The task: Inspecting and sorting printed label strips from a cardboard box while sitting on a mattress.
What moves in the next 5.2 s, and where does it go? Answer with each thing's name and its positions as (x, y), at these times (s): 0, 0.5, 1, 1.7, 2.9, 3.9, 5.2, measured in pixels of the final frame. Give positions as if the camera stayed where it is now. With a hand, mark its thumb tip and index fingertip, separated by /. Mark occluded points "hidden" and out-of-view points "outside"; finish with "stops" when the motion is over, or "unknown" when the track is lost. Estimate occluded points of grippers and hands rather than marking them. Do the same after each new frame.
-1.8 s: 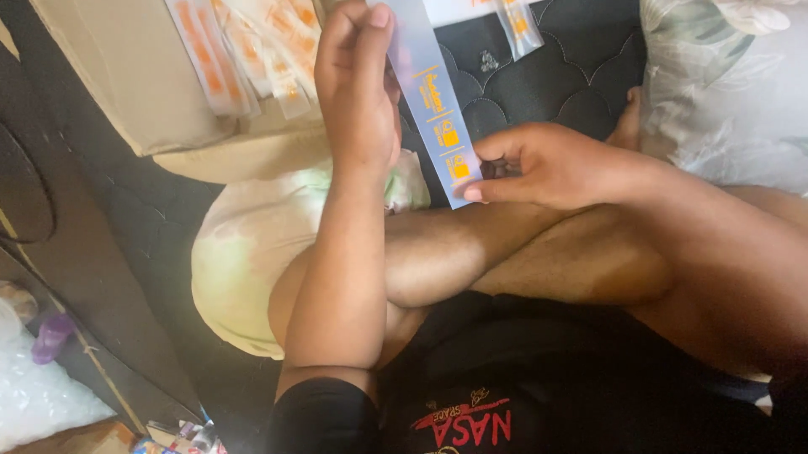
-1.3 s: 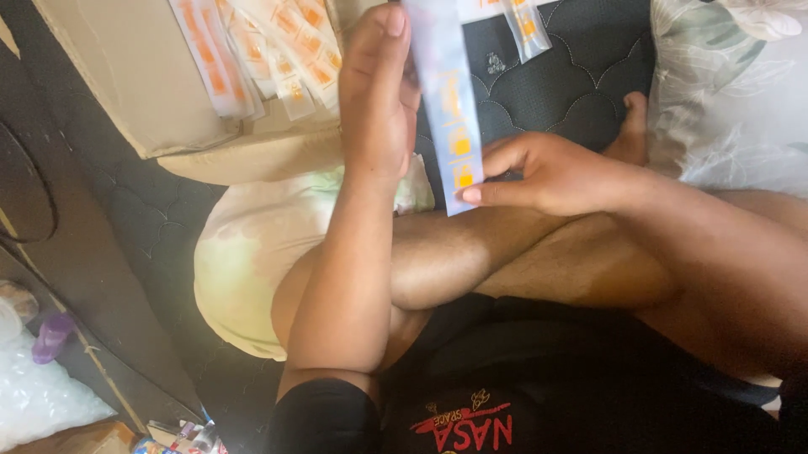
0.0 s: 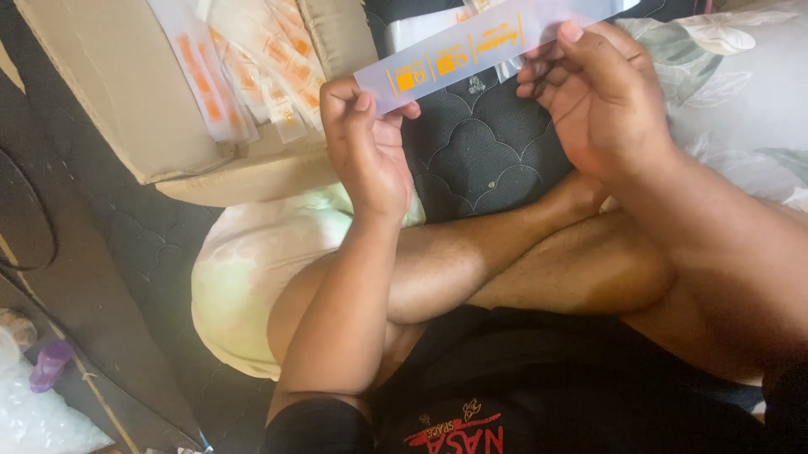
translucent label strip with orange print: (486, 42) (475, 32) (480, 132) (433, 152) (492, 32) (482, 20) (481, 23)
left hand: (365, 97)/(368, 101) (357, 79)/(365, 75) (466, 87)/(473, 92) (388, 61)/(390, 79) (386, 98)/(385, 94) (478, 102)/(447, 47) (475, 105)/(442, 46)
right hand: (567, 32)/(547, 44) (563, 26)/outside (488, 89)/(488, 123) (451, 213)/(456, 218) outside (555, 9)/(561, 8) (507, 77)/(506, 38)

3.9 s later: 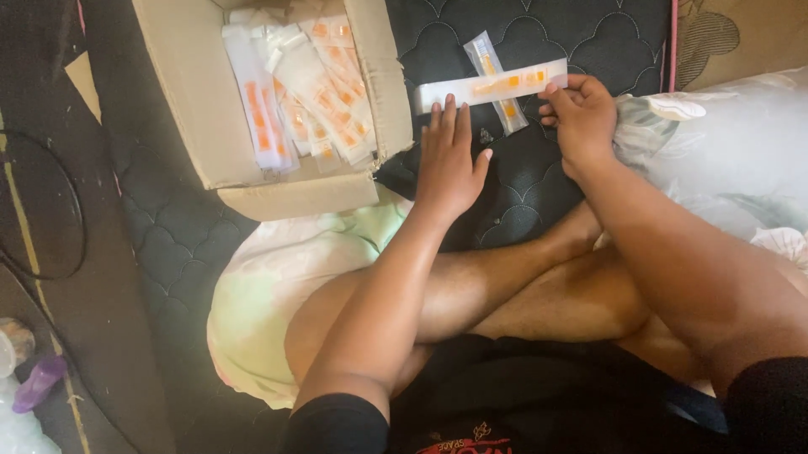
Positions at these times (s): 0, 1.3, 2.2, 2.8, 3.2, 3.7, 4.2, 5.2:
translucent label strip with orange print: hidden hidden hidden (411, 133) (498, 131) (492, 106) (478, 97) (490, 174)
left hand: (488, 149)/(464, 105) (485, 151)/(460, 104) (216, 122)/(237, 115) (369, 135)/(373, 130) (469, 139)/(453, 132) (455, 127)/(455, 124) (432, 119)/(440, 115) (485, 143)/(491, 154)
right hand: (550, 84)/(554, 83) (511, 132)/(511, 102) (354, 123)/(343, 107) (450, 138)/(434, 116) (483, 166)/(489, 151) (506, 115)/(504, 113) (554, 80)/(540, 89) (499, 127)/(503, 162)

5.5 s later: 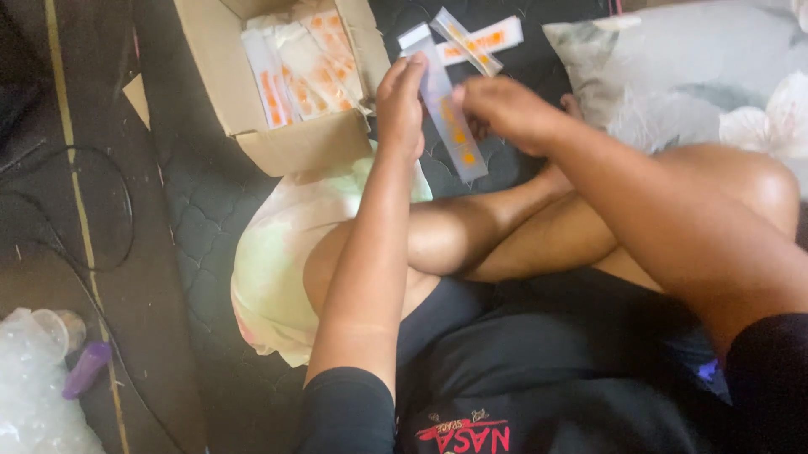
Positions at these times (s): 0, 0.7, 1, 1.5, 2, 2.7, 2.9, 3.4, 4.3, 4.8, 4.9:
translucent label strip with orange print: (443, 105) (439, 50) (492, 47) (477, 23) (466, 16) (450, 79) (462, 98) (432, 104) (501, 39) (463, 27) (462, 26)
left hand: (420, 57)/(423, 75) outside/(434, 9) (432, 54)/(450, 66) (407, 68)/(411, 79) (394, 62)/(402, 65) (429, 58)/(437, 69) (451, 65)/(455, 77) (412, 46)/(417, 53) (448, 67)/(444, 67) (410, 54)/(407, 56) (407, 50)/(405, 53)
right hand: (454, 94)/(466, 117) (449, 117)/(452, 128) (463, 73)/(459, 86) (514, 8)/(507, 14) outside/(519, 10) (476, 54)/(474, 35) (472, 78)/(471, 93) (437, 143)/(439, 148) (469, 67)/(473, 81) (524, 4)/outside (523, 7)/outside

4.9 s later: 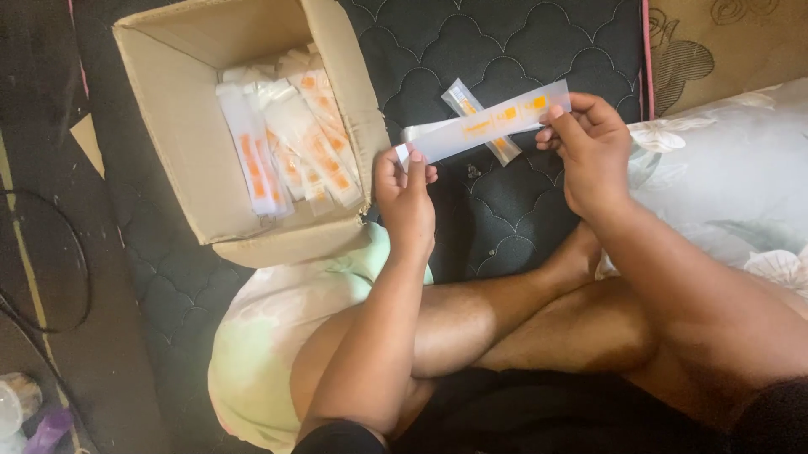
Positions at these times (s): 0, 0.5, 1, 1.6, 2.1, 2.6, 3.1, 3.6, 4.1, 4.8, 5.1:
translucent label strip with orange print: (484, 125) (469, 108) (486, 143) (483, 150) (467, 176) (468, 168) (452, 173) (486, 191) (464, 177) (520, 185) (526, 182)
left hand: (418, 151)/(415, 149) (428, 159)/(427, 151) (444, 185)/(427, 159) (409, 187)/(410, 180) (389, 189)/(391, 183) (389, 185)/(388, 177) (431, 162)/(423, 138) (470, 139)/(464, 103) (447, 103)/(435, 73) (462, 222)/(460, 218) (476, 221)/(471, 212)
right hand: (555, 108)/(555, 97) (519, 139)/(518, 142) (469, 173)/(474, 182) (562, 143)/(561, 145) (559, 173)/(557, 175) (562, 167)/(556, 167) (527, 155)/(522, 132) (492, 207)/(495, 210) (478, 261)/(489, 265) (480, 219)/(485, 233) (483, 221)/(483, 229)

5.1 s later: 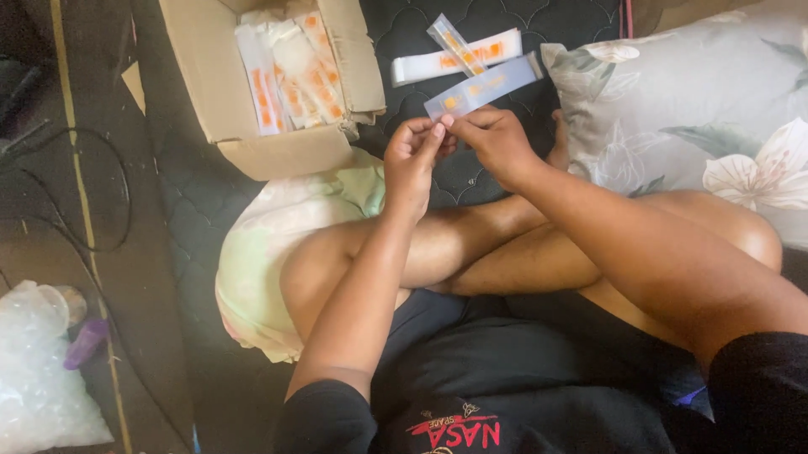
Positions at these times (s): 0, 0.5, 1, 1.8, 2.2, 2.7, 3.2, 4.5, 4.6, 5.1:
translucent label strip with orange print: (484, 87) (466, 81) (459, 82) (444, 99) (453, 126) (422, 95) (476, 86) (460, 48) (460, 71) (489, 77)
left hand: (440, 125)/(439, 122) (392, 125)/(388, 125) (387, 120)/(382, 123) (379, 114)/(376, 110) (434, 104)/(436, 104) (383, 23)/(389, 20) (421, 99)/(427, 106) (389, 102)/(394, 91) (398, 102)/(403, 91) (445, 116)/(438, 95)
right hand: (443, 122)/(447, 134) (510, 64)/(509, 71) (501, 71)/(498, 75) (490, 92)/(513, 37) (446, 116)/(459, 128) (437, 164)/(439, 172) (448, 109)/(444, 107) (519, 45)/(523, 36) (503, 54)/(503, 64) (454, 104)/(459, 113)

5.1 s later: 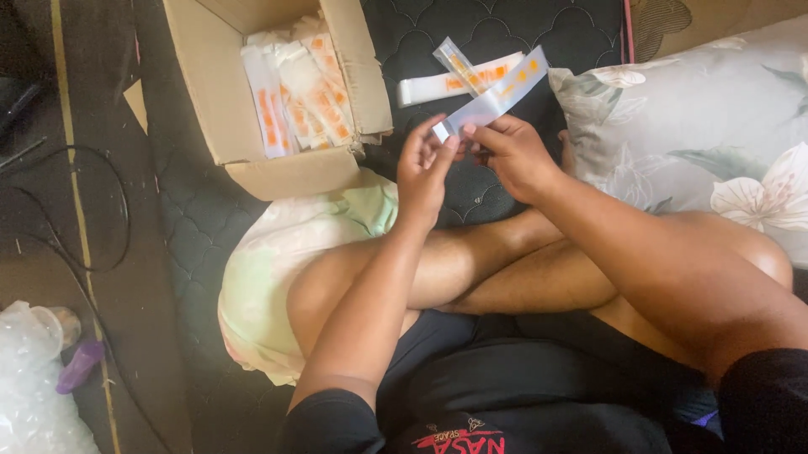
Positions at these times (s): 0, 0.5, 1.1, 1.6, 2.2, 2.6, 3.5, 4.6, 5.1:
translucent label strip with orange print: (496, 100) (466, 77) (463, 85) (461, 83) (456, 90) stops
narrow clear packet with orange print: (465, 73) (465, 73) (465, 73) (478, 70) (474, 71) (470, 70) (476, 95) stops
left hand: (454, 139)/(447, 118) (395, 108)/(395, 101) (463, 134)/(443, 101) (463, 130)/(444, 100) (462, 130)/(445, 99) (399, 137)/(402, 123) (316, 234)/(306, 230) unknown
right hand: (462, 126)/(467, 134) (524, 52)/(528, 52) (511, 72)/(515, 74) (504, 106)/(515, 82) (487, 113)/(494, 86) (487, 103)/(497, 72) unknown

